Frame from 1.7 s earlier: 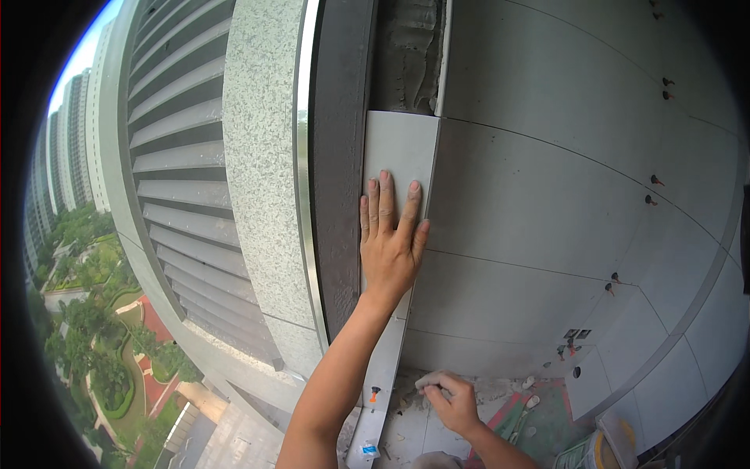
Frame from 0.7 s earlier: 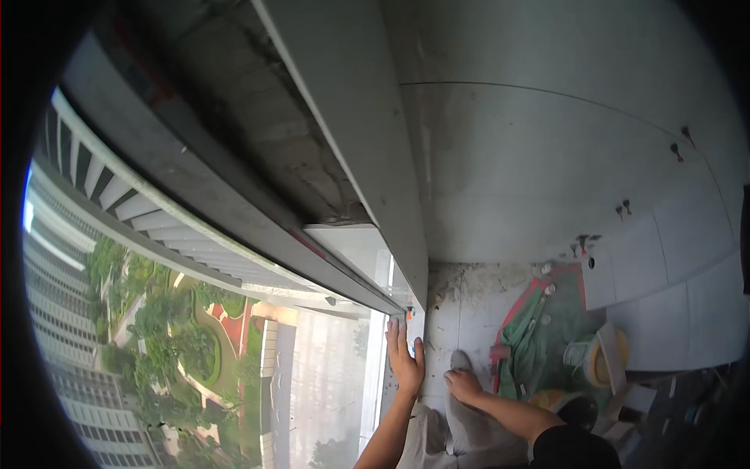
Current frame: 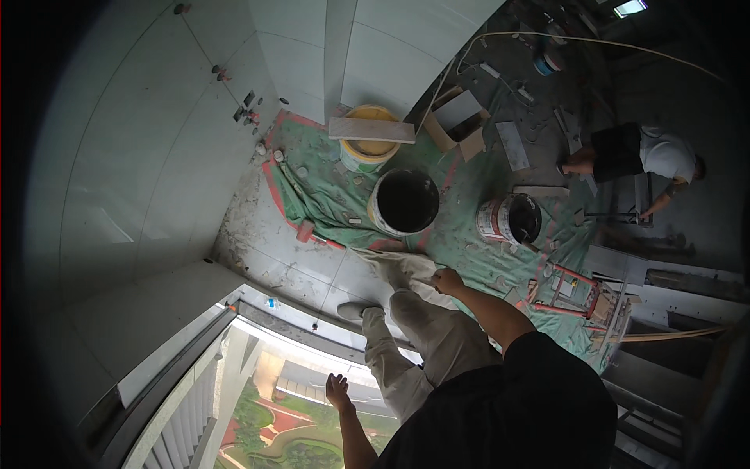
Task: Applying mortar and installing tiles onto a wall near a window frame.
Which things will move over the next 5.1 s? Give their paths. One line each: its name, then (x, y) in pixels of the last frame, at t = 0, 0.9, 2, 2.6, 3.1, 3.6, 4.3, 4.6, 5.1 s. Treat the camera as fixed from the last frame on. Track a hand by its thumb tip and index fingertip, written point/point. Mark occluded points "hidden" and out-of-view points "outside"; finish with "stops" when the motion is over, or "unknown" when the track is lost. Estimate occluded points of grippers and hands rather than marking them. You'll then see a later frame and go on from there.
wooden-handled steel trowel: (524, 236) (533, 233) (522, 235) (442, 227) (258, 462) outside hidden hidden hidden
left hand: (332, 376)/(332, 372) (423, 285)/(413, 286) (438, 305)/(428, 304) (393, 339)/(389, 335) (368, 400)/(368, 395) (374, 405)/(377, 399) (369, 414)/(370, 407) (365, 415)/(366, 409) (362, 417)/(363, 411)
right hand: (430, 277)/(435, 282) (509, 263)/(510, 263) (506, 253)/(497, 261) (447, 225)/(451, 221) (254, 390)/(267, 400) (187, 429)/(201, 438) (181, 428)/(191, 436) (178, 428)/(188, 435) (154, 432)/(164, 443)

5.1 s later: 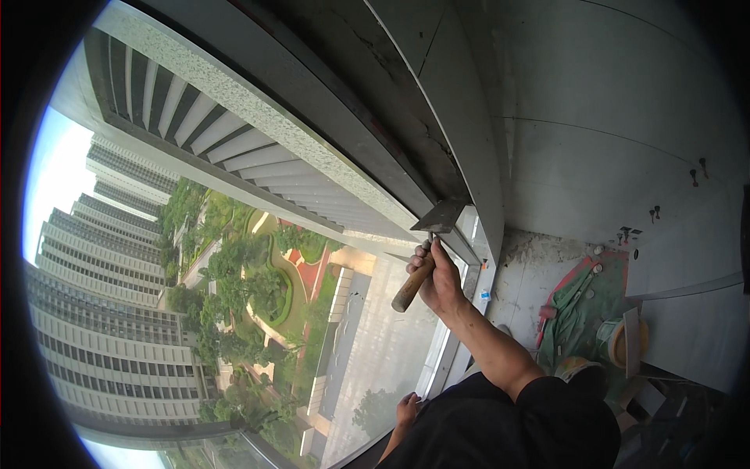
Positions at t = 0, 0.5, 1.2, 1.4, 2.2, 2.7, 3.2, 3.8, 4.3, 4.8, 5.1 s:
wooden-handled steel trowel: (431, 236) (412, 248) (423, 151) (409, 97) (447, 266) (573, 430) outside outside hidden hidden hidden
left hand: (415, 392)/(416, 390) (419, 385)/(419, 384) (434, 369)/(439, 368) (438, 374)/(443, 375) (431, 380)/(433, 382) (432, 366)/(431, 364) (510, 383)/(507, 380) (577, 384)/(575, 378) (524, 411)/(525, 405) (528, 409)/(525, 405) (530, 407)/(526, 404)
right hand: (438, 239)/(427, 248) (420, 268)/(417, 278) (428, 208)/(434, 200) (416, 171)/(429, 156) (451, 305)/(462, 299) (551, 429)/(547, 435) outside outside outside (620, 351)/(639, 338) (620, 354)/(637, 338)

